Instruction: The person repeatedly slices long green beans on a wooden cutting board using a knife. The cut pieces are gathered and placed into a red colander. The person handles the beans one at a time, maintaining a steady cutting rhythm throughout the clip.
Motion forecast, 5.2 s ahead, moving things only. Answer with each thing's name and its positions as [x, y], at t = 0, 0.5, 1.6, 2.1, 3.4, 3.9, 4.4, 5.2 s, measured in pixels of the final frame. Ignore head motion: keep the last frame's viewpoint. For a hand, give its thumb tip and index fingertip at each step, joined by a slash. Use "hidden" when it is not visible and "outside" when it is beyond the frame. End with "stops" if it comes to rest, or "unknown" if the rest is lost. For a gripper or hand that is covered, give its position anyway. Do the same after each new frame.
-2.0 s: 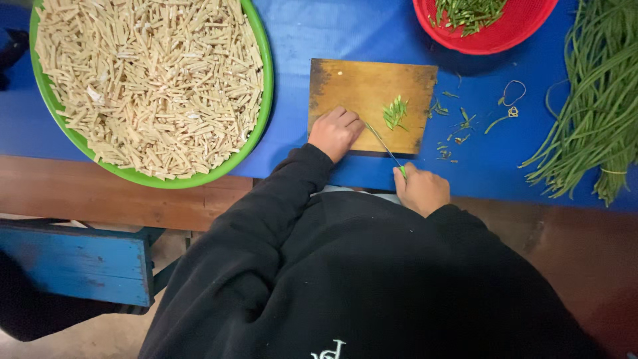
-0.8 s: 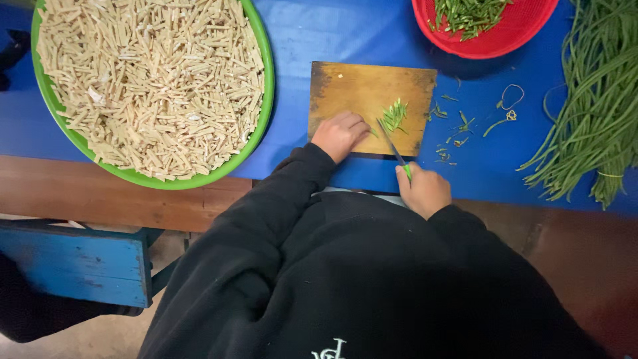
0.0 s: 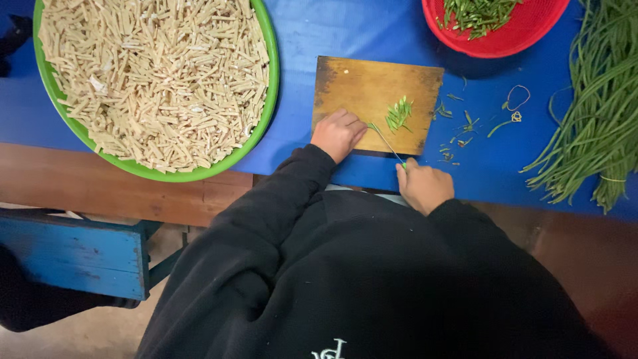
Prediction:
green-handled knife: [394, 152] [401, 162] [397, 158] [400, 162] [468, 165] [474, 173] [477, 173] [616, 118]
small pile of sliced beans: [399, 115] [399, 115] [399, 115] [399, 115] [399, 115] [402, 121] [422, 121] [431, 136]
left hand: [363, 130]/[362, 129] [363, 130]/[360, 128] [369, 133]/[365, 132] [368, 132]/[364, 132] [414, 141]/[409, 137] [419, 144]/[432, 103] [435, 136]/[447, 107] [450, 151]/[433, 113]
right hand: [398, 167]/[411, 173] [404, 179]/[415, 184] [401, 174]/[412, 179] [404, 175]/[415, 180] [461, 180]/[457, 185] [479, 191]/[478, 191] [478, 193]/[474, 192] [579, 146]/[587, 151]

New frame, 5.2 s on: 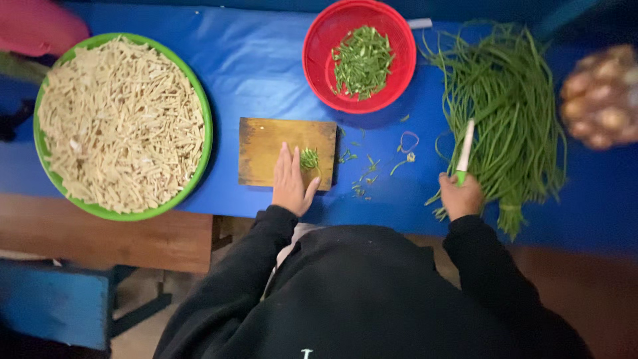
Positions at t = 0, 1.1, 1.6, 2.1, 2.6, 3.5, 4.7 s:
green-handled knife: [465, 155] hidden [435, 164] [370, 160] [303, 185] [308, 195] [304, 195]
long green bean: hidden hidden [376, 165] [334, 210] [243, 223] [278, 182] [259, 165]
left hand: [318, 180]/[295, 149] [424, 176]/[391, 122] [366, 208]/[338, 166] [309, 225]/[302, 244] [213, 229]/[215, 240] [283, 181]/[279, 182] [257, 169]/[262, 163]
right hand: [442, 178]/[453, 182] [472, 151]/[470, 150] [428, 203]/[423, 201] [364, 204]/[362, 199] [290, 212]/[289, 208] [309, 210]/[321, 211] [310, 205]/[320, 208]

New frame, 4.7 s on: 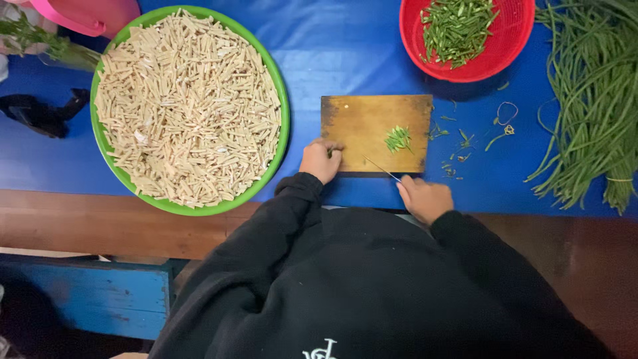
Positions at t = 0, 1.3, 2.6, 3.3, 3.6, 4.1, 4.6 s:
green-handled knife: [391, 175] [405, 171] [383, 166] [394, 168] [387, 174] [383, 170] [389, 174]
long green bean: [337, 147] hidden [313, 158] [314, 148] [316, 150] [317, 149] [310, 155]
left hand: [336, 151]/[339, 145] [369, 157]/[372, 153] [355, 158]/[359, 151] [351, 156]/[354, 150] [356, 159]/[360, 151] [358, 159]/[362, 151] [350, 159]/[358, 152]
right hand: [399, 185]/[409, 187] [406, 186]/[412, 186] [390, 180]/[403, 184] [398, 182]/[409, 186] [394, 186]/[406, 191] [387, 180]/[399, 183] [395, 186]/[405, 190]

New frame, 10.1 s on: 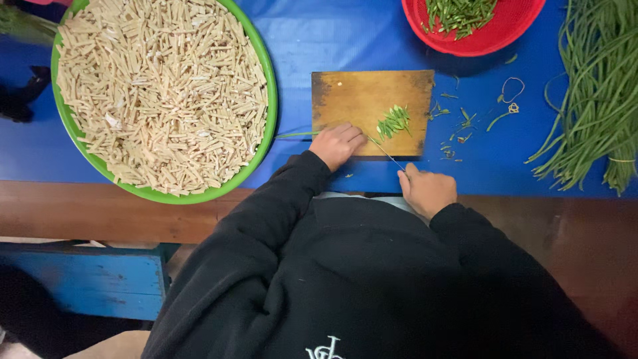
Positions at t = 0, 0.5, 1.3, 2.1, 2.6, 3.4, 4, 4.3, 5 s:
long green bean: [314, 133] [313, 132] [318, 130] [310, 129] [307, 130] [319, 124] [314, 122] [321, 121] [326, 121]
left hand: [356, 146]/[362, 138] [354, 146]/[361, 138] [360, 142]/[363, 136] [350, 143]/[354, 135] [344, 141]/[347, 134] [352, 142]/[356, 134] [343, 138]/[346, 131] [351, 143]/[355, 137] [359, 144]/[360, 139]
right hand: [400, 173]/[413, 178] [388, 167]/[401, 169] [397, 171]/[407, 173] [395, 169]/[408, 172] [398, 173]/[409, 174] [398, 174]/[411, 177] [400, 174]/[413, 176] [397, 167]/[408, 172] [400, 176]/[413, 179]

